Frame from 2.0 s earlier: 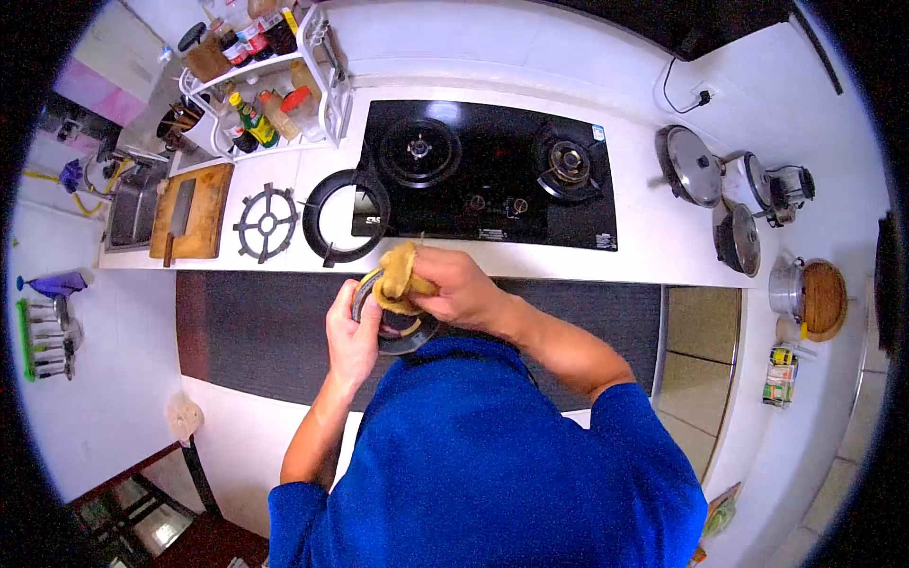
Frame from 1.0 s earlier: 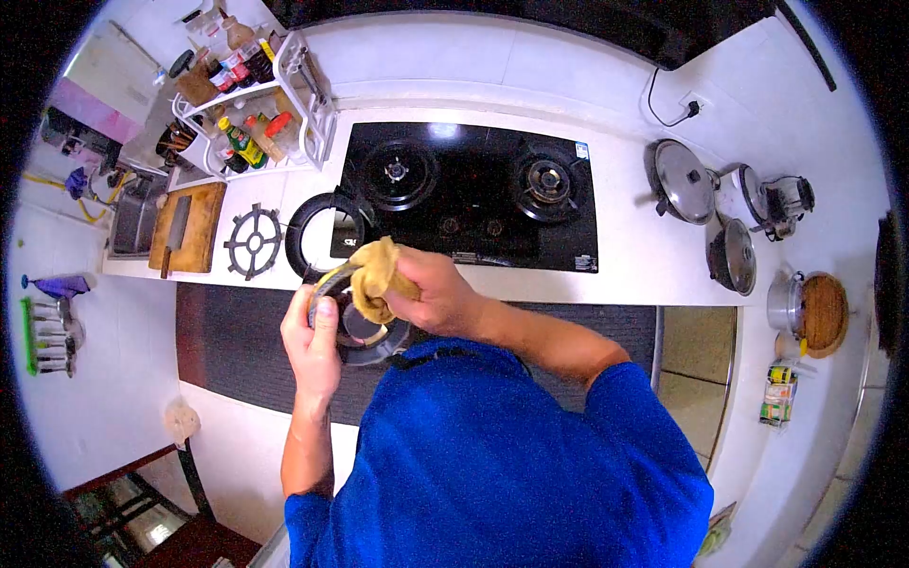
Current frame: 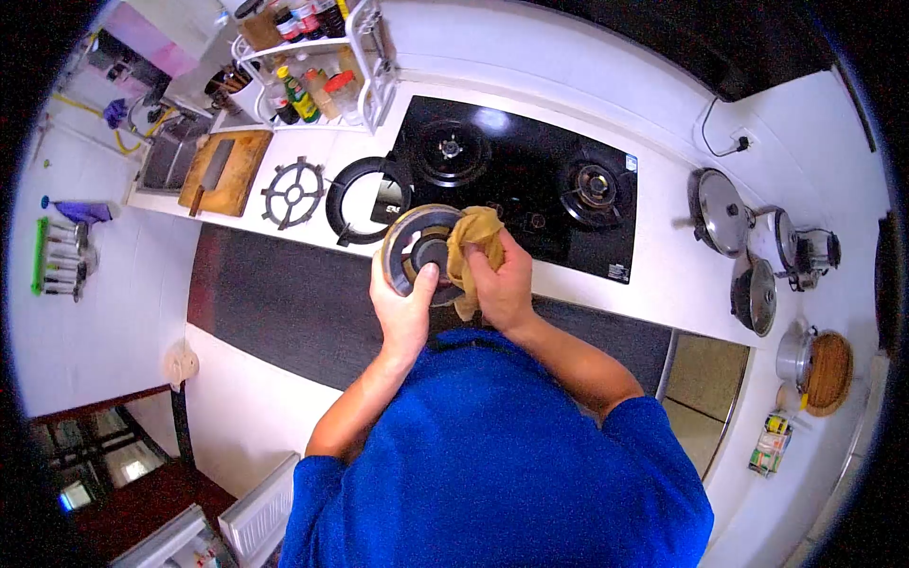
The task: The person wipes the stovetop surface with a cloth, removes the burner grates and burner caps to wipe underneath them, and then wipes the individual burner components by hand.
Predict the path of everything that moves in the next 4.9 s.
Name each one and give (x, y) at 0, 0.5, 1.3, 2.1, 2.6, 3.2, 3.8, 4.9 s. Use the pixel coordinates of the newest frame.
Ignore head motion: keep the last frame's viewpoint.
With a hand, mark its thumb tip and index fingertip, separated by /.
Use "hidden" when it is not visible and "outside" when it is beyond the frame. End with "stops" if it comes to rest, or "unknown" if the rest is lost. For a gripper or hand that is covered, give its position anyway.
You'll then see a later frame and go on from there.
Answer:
round black and brass burner cap: (429, 256) (435, 288) (425, 297) (456, 286) (438, 263) (405, 256) (403, 243) (199, 285)
yellow cleaning cloth: (474, 250) (448, 261) (433, 281) (458, 283) (467, 265) (443, 259) (444, 256) (467, 212)
left hand: (434, 263)/(404, 233) (446, 301)/(436, 261) (436, 301)/(435, 261) (466, 271)/(463, 246) (437, 259)/(437, 242) (404, 258)/(404, 235) (403, 251)/(395, 228) (183, 297)/(189, 276)
right hand: (467, 247)/(465, 225) (450, 256)/(440, 230) (441, 280)/(437, 263) (462, 271)/(458, 251) (462, 243)/(455, 221) (441, 233)/(432, 211) (434, 226)/(426, 211) (377, 179)/(383, 169)

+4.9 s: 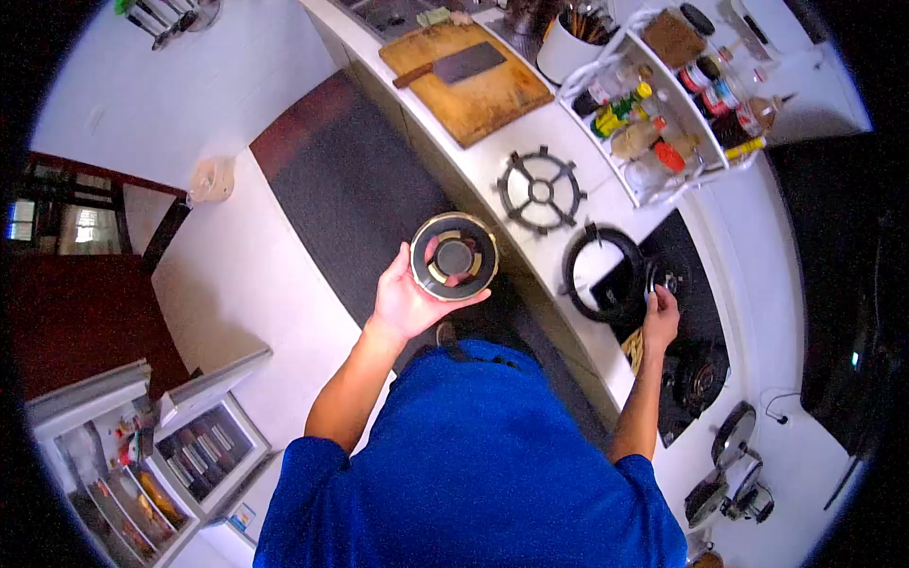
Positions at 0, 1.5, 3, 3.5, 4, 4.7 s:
round black and brass burner cap: (454, 257) outside outside outside hidden hidden
large stainless steel mug: (528, 17) outside outside outside outside outside
left hand: (405, 241)/(445, 228) outside outside outside outside outside
right hand: (651, 294)/(656, 287) outside/(494, 4) outside outside outside outside

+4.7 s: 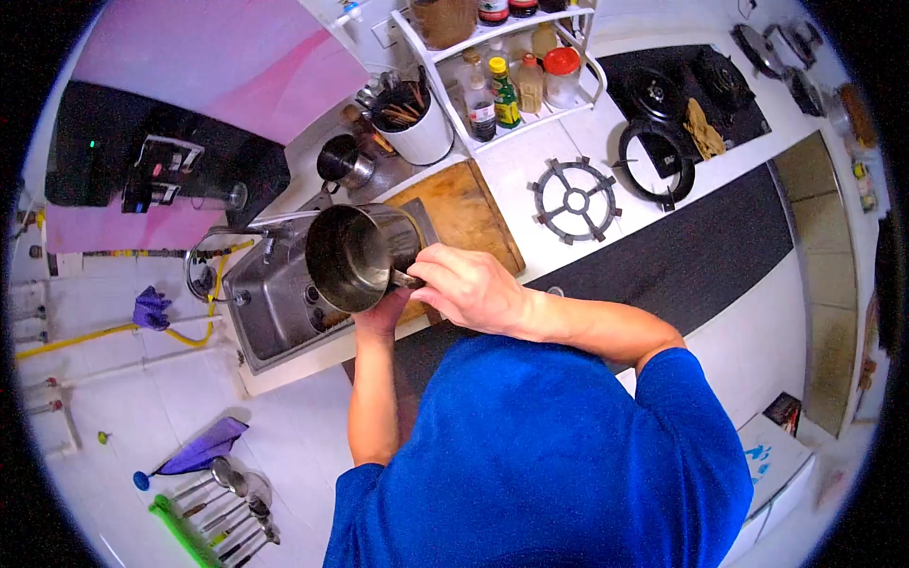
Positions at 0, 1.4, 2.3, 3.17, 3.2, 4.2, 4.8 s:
round black and brass burner cap: hidden hidden hidden (339, 307) (337, 311) (340, 321) (618, 320)
large stainless steel mug: (359, 256) (333, 255) (340, 252) (333, 197) (331, 191) (340, 161) (340, 161)
left hand: (365, 272)/(382, 238) (309, 277)/(325, 250) (316, 271)/(327, 248) (316, 317)/(328, 293) (315, 322)/(325, 298) (309, 324)/(332, 300) (597, 301)/(627, 296)
right hand: (420, 296)/(416, 272) (364, 273)/(373, 263) (379, 265)/(390, 262) (363, 208)/(372, 214) (359, 202)/(368, 207) (418, 263)/(421, 261) (633, 313)/(628, 301)

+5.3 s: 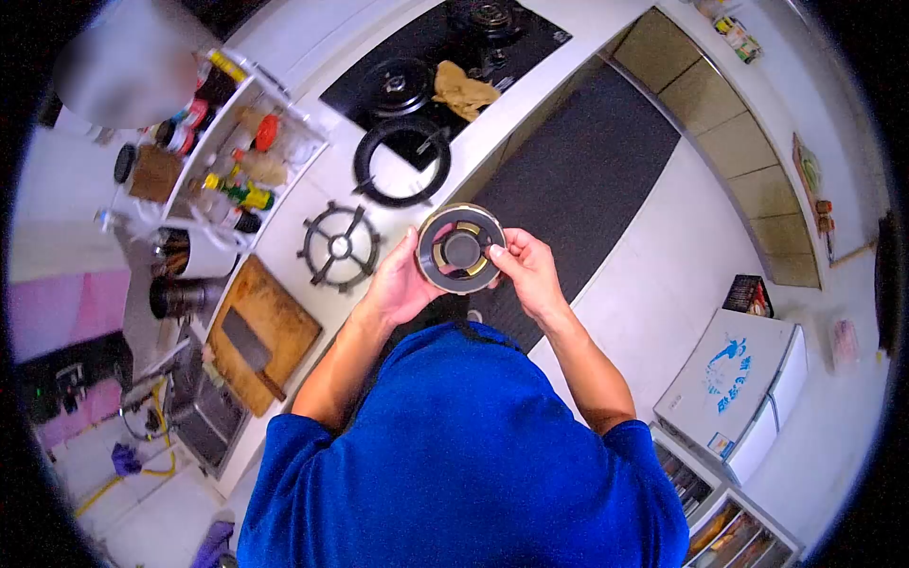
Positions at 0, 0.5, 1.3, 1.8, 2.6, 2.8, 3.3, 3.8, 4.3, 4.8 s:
round black and brass burner cap: (460, 248) (489, 95) (440, 48) (410, 69) (400, 93) (413, 113) (409, 91) (418, 68) (409, 50) (424, 51)
yellow cleaning cloth: (463, 89) (463, 89) (463, 89) (463, 89) (463, 89) (463, 89) (449, 72) (428, 54) (427, 43) (432, 31)
left hand: (409, 225)/(455, 225) (456, 94)/(472, 92) (413, 43)/(419, 48) (395, 79)/(393, 74) (393, 86)/(375, 89) (404, 117)/(393, 121) (419, 86)/(390, 98) (445, 54)/(406, 58) (433, 42)/(398, 50) (441, 41)/(408, 36)
right hand: (491, 249)/(485, 241) (516, 92)/(512, 95) (440, 33)/(419, 36) (431, 60)/(422, 65) (420, 85)/(404, 85) (446, 98)/(429, 103) (447, 49)/(429, 54) (420, 32)/(385, 25) (422, 10)/(389, 11) (428, 15)/outside

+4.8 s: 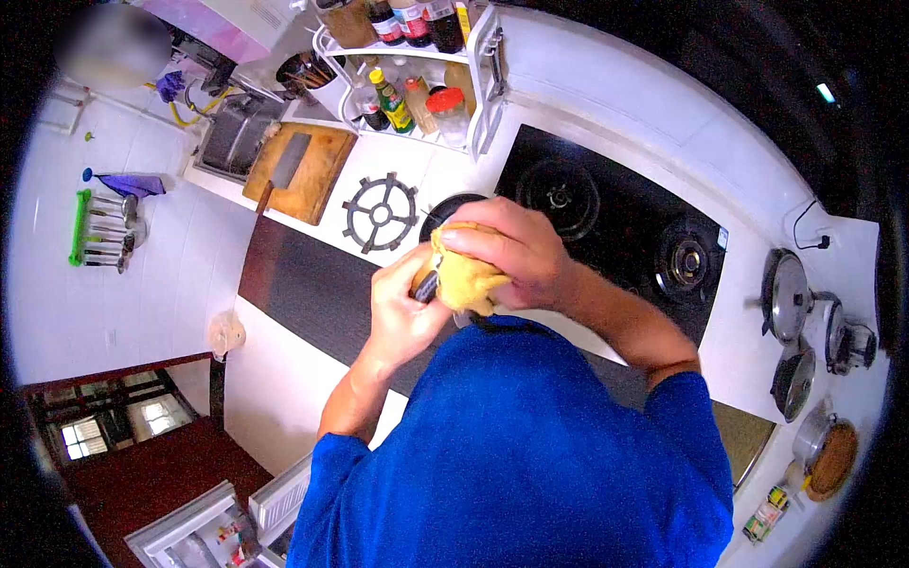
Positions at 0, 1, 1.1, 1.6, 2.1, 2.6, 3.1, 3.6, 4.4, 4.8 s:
round black and brass burner cap: (432, 280) (437, 261) (437, 265) (414, 268) (414, 251) (408, 250) (412, 255) (403, 250) (424, 260) (408, 323)
yellow cleaning cloth: (466, 275) (474, 268) (475, 264) (454, 269) (479, 253) (516, 220) (472, 222) (466, 235) (466, 242) (441, 288)
left hand: (462, 288)/(455, 250) (451, 287)/(432, 249) (455, 293)/(433, 253) (444, 288)/(437, 244) (414, 256)/(407, 226) (353, 251)/(385, 226) (374, 265)/(390, 236) (360, 266)/(376, 227) (387, 275)/(397, 241) (384, 347)/(379, 315)
right hand: (465, 270)/(449, 237) (479, 260)/(483, 212) (481, 249)/(484, 203) (460, 252)/(433, 213) (483, 234)/(474, 202) (520, 179)/(474, 175) (460, 210)/(467, 186) (450, 240)/(456, 200) (456, 231)/(461, 210) (421, 266)/(419, 251)

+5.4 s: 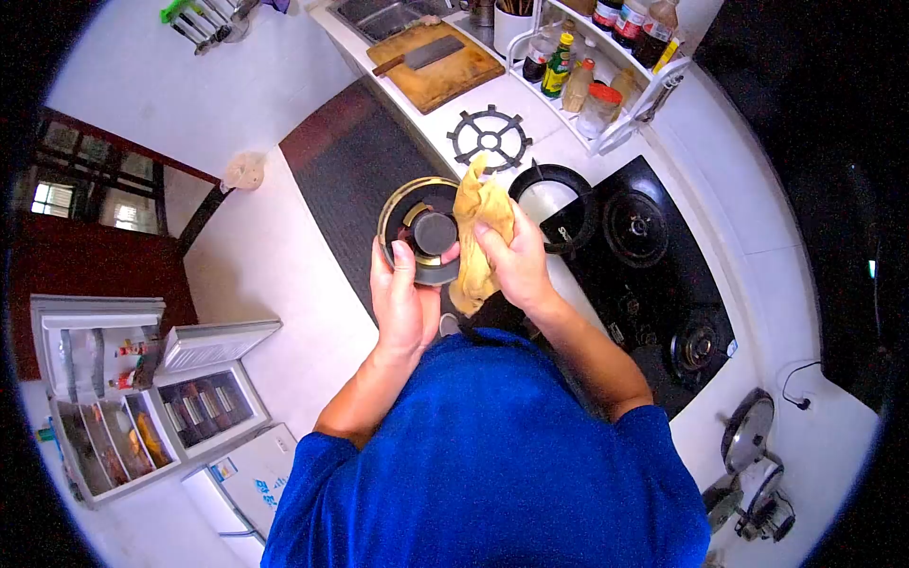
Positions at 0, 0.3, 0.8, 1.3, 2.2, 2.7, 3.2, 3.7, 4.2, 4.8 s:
round black and brass burner cap: (432, 231) (397, 256) (378, 246) (401, 245) (415, 261) (407, 256) (397, 259) (401, 260) stops
yellow cleaning cloth: (480, 230) (440, 248) (425, 232) (472, 233) (464, 251) (495, 230) (416, 251) (437, 245) (437, 248) (435, 262)
left hand: (394, 239)/(409, 213) (371, 261)/(381, 239) (353, 257)/(360, 231) (369, 257)/(379, 222) (364, 249)/(410, 226) (340, 251)/(395, 217) (353, 254)/(397, 216) (398, 283)/(389, 235) (407, 289)/(392, 233) (394, 287)/(398, 227)
right hand: (478, 224)/(473, 199) (438, 221)/(437, 211) (414, 221)/(419, 203) (491, 178)/(441, 184) (461, 218)/(449, 213) (528, 178)/(485, 180) (428, 271)/(402, 226) (427, 263)/(422, 234) (421, 259)/(425, 239) (420, 283)/(434, 255)

